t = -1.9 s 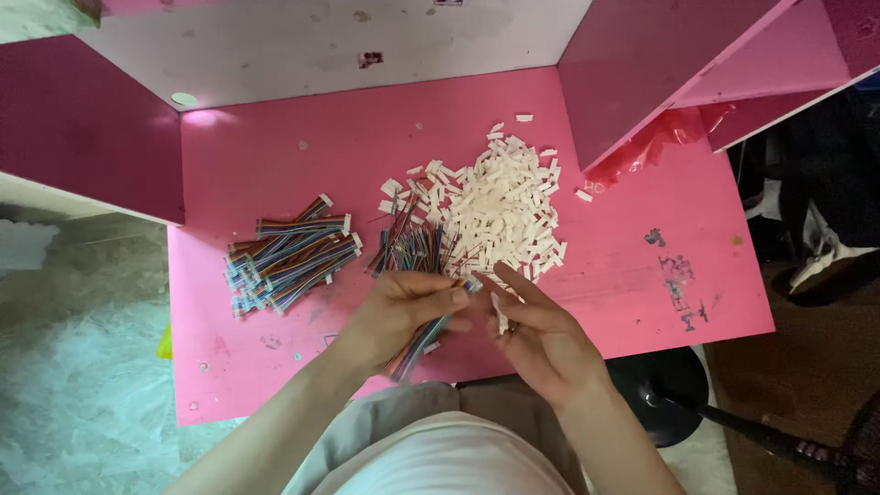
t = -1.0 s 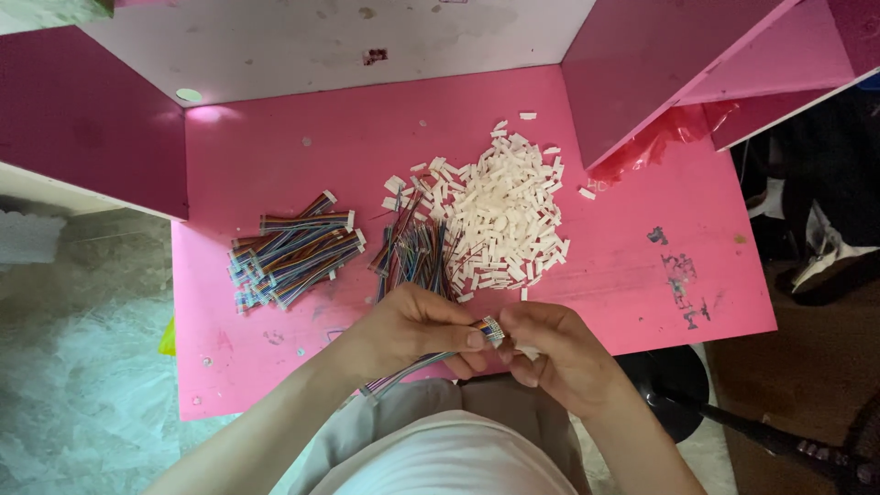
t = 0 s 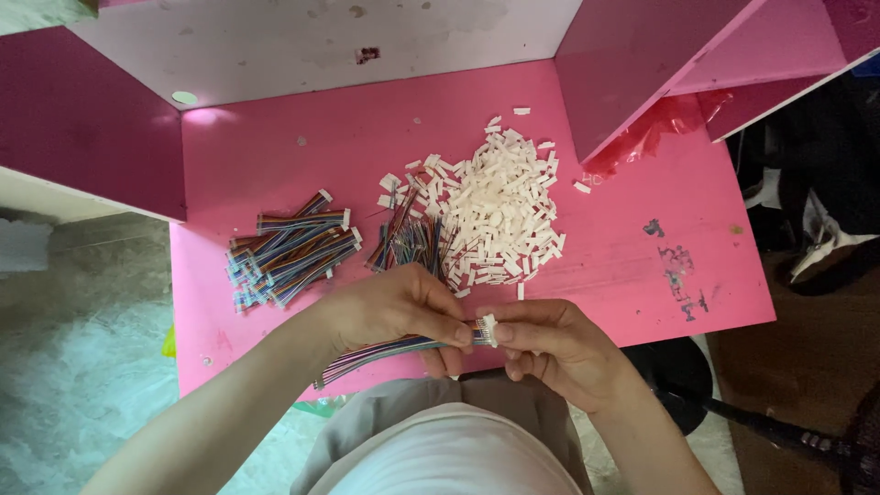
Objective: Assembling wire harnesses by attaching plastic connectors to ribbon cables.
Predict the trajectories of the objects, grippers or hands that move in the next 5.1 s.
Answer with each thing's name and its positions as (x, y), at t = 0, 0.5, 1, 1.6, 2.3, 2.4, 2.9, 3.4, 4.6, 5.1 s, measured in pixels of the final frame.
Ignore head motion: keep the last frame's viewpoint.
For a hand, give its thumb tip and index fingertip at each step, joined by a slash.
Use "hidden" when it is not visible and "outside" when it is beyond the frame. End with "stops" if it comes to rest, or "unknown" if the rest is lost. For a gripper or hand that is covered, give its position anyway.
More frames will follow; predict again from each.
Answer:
multicolored ribbon cable: (403, 345) (396, 349) (383, 354) (381, 352) (348, 271) (309, 243) hidden hidden hidden hidden
white plastic connector: (490, 330) (485, 325) (477, 325) (476, 318) (402, 254) (359, 222) hidden hidden hidden hidden
multicolored ribbon cable: hidden hidden hidden hidden hidden hidden hidden (439, 254) (442, 347) (426, 343)
left hand: (462, 342)/(464, 352) (462, 345)/(459, 355) (463, 346)/(463, 357) (455, 333)/(448, 347) (380, 279)/(389, 284) (352, 235)/(350, 241) (429, 352)/(420, 364) (458, 323)/(451, 342) (488, 289)/(495, 307) (482, 293)/(488, 305)
right hand: (508, 332)/(490, 318) (500, 327)/(490, 316) (483, 341)/(481, 332) (486, 331)/(480, 320) (473, 296)/(470, 290) (507, 280)/(503, 283) (454, 324)/(455, 345) (475, 327)/(472, 334) (490, 253)/(494, 284) (485, 250)/(496, 293)

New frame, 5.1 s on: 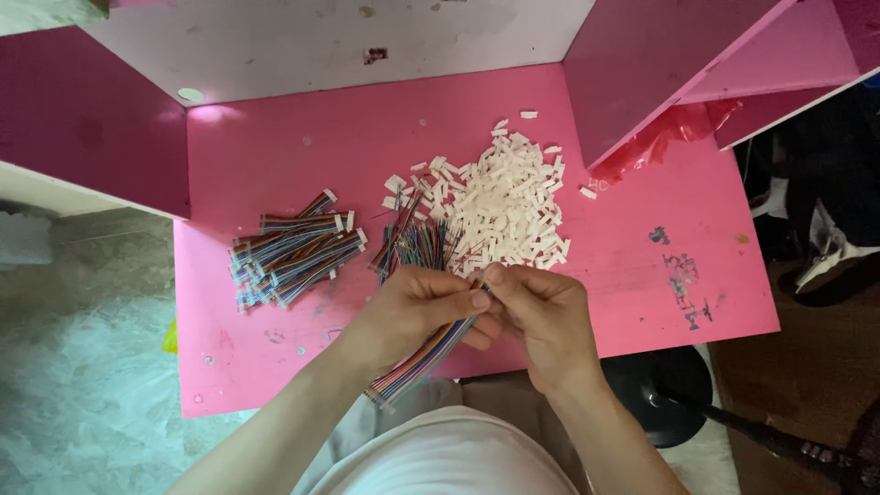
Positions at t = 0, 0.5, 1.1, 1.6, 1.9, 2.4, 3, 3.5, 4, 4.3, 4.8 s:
multicolored ribbon cable: (429, 352) (426, 343) (418, 373) (410, 380) (402, 363) (399, 360) (399, 358) (395, 352) (395, 343) (399, 343) (400, 351)
white plastic connector: hidden (524, 318) (495, 302) (481, 365) (481, 335) stops
left hand: (486, 303)/(491, 315) (466, 298)/(479, 302) (461, 349)/(475, 355) (463, 384)/(475, 391) (461, 353)/(467, 356) (463, 352)/(468, 364) (461, 351)/(466, 363) (460, 349)/(463, 353) (457, 334)/(461, 333) (462, 343)/(464, 343) (459, 340)/(461, 343)
right hand: (489, 260)/(500, 303) (521, 275)/(493, 277) (492, 315)/(479, 297) (473, 354)/(461, 365) (498, 338)/(480, 321) (499, 337)/(488, 315) (499, 339)/(484, 320) (497, 336)/(479, 319) (492, 335)/(483, 319) (495, 338)/(487, 325) (490, 337)/(483, 328)

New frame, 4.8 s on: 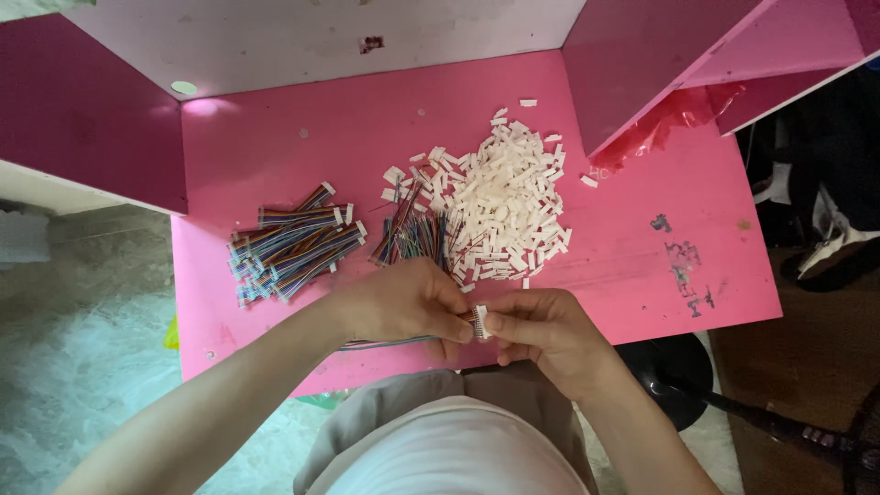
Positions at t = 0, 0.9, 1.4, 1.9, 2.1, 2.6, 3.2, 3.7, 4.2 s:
multicolored ribbon cable: (399, 340) (396, 337) (441, 320) (445, 321) (448, 306) (447, 301) (392, 296) (298, 230) (298, 230)
white plastic connector: (481, 322) (473, 315) (483, 302) (482, 304) (482, 306) (481, 302) (448, 292) (334, 219) (334, 219)
left hand: (458, 328)/(461, 330) (447, 325)/(432, 333) (450, 307)/(455, 324) (456, 304)/(460, 327) (452, 324)/(442, 337) (454, 315)/(448, 332) (420, 295)/(419, 319) (357, 261)/(358, 236) (445, 297)/(412, 296)
right hand: (489, 324)/(482, 316) (480, 328)/(470, 317) (484, 306)/(480, 291) (483, 309)/(479, 296) (486, 310)/(482, 298) (485, 304)/(479, 292) (482, 297)/(478, 293) (501, 209)/(506, 185) (499, 177)/(496, 163)

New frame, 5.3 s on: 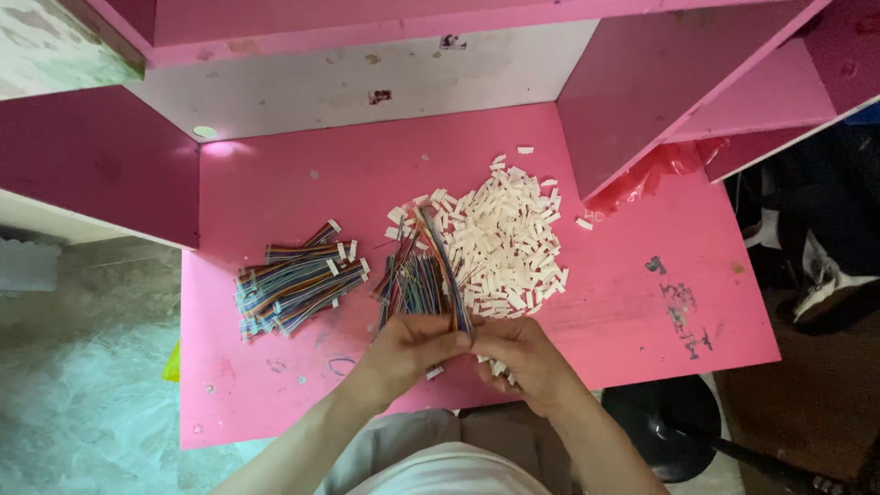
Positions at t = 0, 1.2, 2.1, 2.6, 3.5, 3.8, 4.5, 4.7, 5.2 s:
multicolored ribbon cable: (447, 272) (453, 369) (429, 354) (420, 350) (402, 338) (403, 337) stops
white plastic connector: hidden hidden hidden (508, 314) (495, 318) (492, 319) (492, 318) stops
handful of white connectors: (499, 368) (535, 344) (508, 344) (519, 336) (545, 341) stops
left hand: (464, 343)/(481, 330) (485, 325)/(481, 339) (472, 309)/(477, 313) (476, 315)/(485, 312) (466, 335)/(469, 341) (465, 332)/(468, 338) (470, 334)/(472, 335) (470, 327)/(473, 327) (469, 329)/(471, 325)
right hand: (468, 340)/(466, 350) (498, 287)/(515, 347) (486, 289)/(485, 319) (494, 294)/(475, 277) (505, 321)/(488, 298) (505, 323)/(488, 298) (508, 321)/(490, 296) (506, 319)/(490, 296) (499, 316)/(488, 297)

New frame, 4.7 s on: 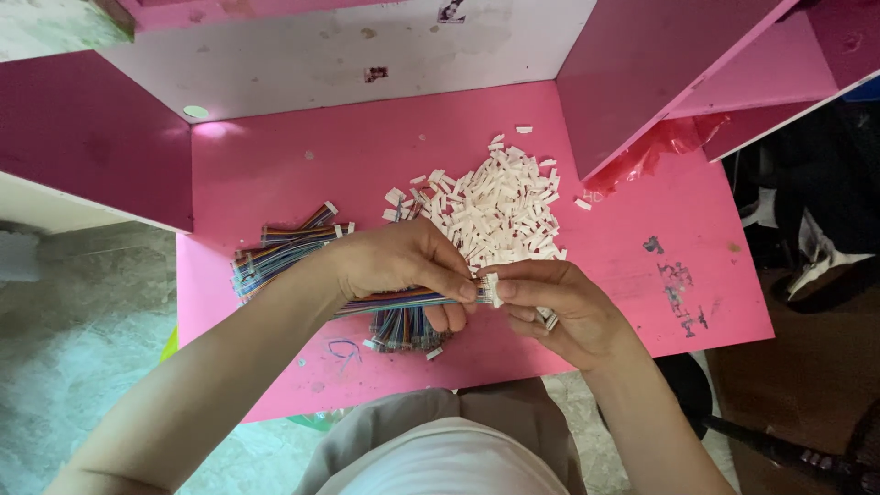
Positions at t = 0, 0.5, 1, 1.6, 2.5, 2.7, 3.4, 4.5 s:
multicolored ribbon cable: (406, 298) (401, 304) (403, 311) (419, 303) (434, 303) (430, 291) (428, 292) (438, 291)
handful of white connectors: (547, 316) (542, 317) (530, 293) (533, 295) (540, 328) (538, 290) (529, 293) (530, 294)
left hand: (470, 299)/(473, 300) (469, 302)/(470, 299) (474, 298)/(476, 305) (463, 273)/(469, 280) (468, 285)/(465, 289) (463, 298)/(465, 304) (462, 284)/(473, 298) (464, 297)/(467, 312)

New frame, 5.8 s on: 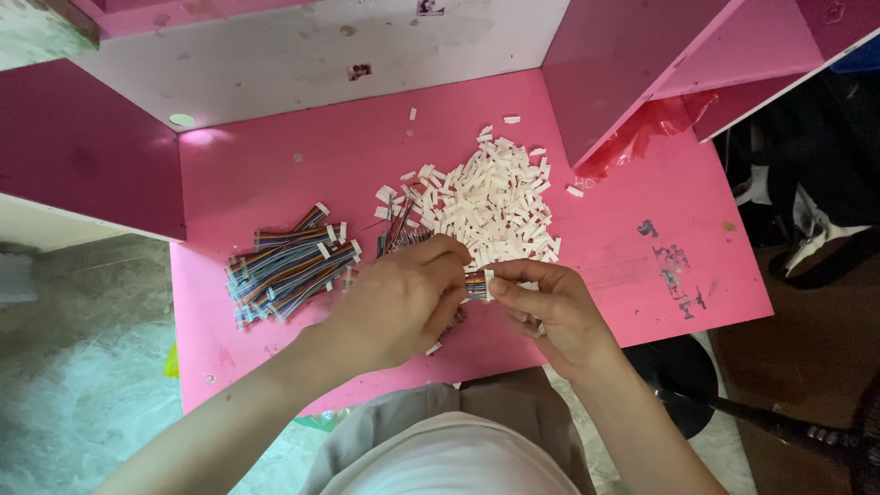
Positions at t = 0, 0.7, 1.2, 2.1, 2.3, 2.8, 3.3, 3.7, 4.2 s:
multicolored ribbon cable: (429, 283) (435, 283) (422, 292) (413, 285) (409, 285) (319, 238) (299, 222) stops
white plastic connector: (490, 283) (494, 284) (489, 285) (492, 277) (484, 282) (354, 209) (286, 186) stops
handful of white connectors: (538, 326) (541, 326) (528, 323) (533, 321) (528, 324) (520, 310) (492, 326) (501, 325) (516, 325)
multicolored ribbon cable: hidden hidden hidden hidden hidden hidden (437, 277) (441, 277) (469, 229)
left hand: (460, 290)/(461, 287) (463, 291)/(459, 271) (467, 296)/(467, 301) (475, 293)/(470, 291) (464, 297)/(460, 299) (356, 244)/(349, 218) (439, 316)/(422, 317) (452, 314)/(438, 327) (490, 300)/(492, 300)
right hand: (496, 288)/(488, 274) (496, 288)/(490, 276) (489, 291)/(487, 280) (495, 280)/(491, 270) (490, 284)/(485, 276) (498, 262)/(491, 285) (468, 296)/(470, 306) (446, 330)/(458, 327) (491, 297)/(504, 319)

